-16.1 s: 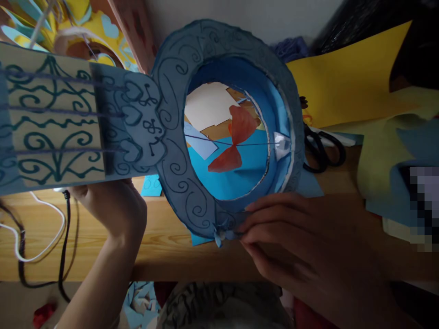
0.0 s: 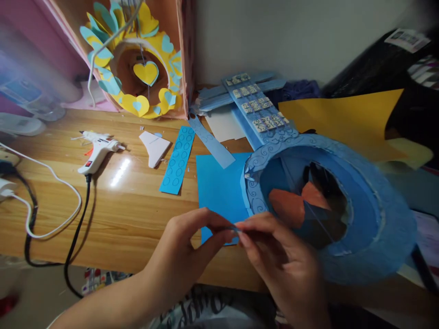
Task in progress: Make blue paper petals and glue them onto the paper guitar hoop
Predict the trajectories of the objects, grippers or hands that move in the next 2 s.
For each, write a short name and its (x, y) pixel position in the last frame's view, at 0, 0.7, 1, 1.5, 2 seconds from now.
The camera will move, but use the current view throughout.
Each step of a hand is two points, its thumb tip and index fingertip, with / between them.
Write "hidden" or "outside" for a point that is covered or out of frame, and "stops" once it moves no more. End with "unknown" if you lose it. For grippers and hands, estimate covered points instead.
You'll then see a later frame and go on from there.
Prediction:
small blue paper petal: (235, 229) (233, 245) stops
left hand: (232, 234)/(233, 232) (236, 243)/(232, 256) (235, 240)/(232, 255) (235, 243)/(235, 256) (237, 244)/(237, 262)
right hand: (240, 235)/(238, 230) (244, 246)/(237, 242) (240, 246)/(238, 244) (241, 249)/(240, 242) (244, 243)/(241, 245)

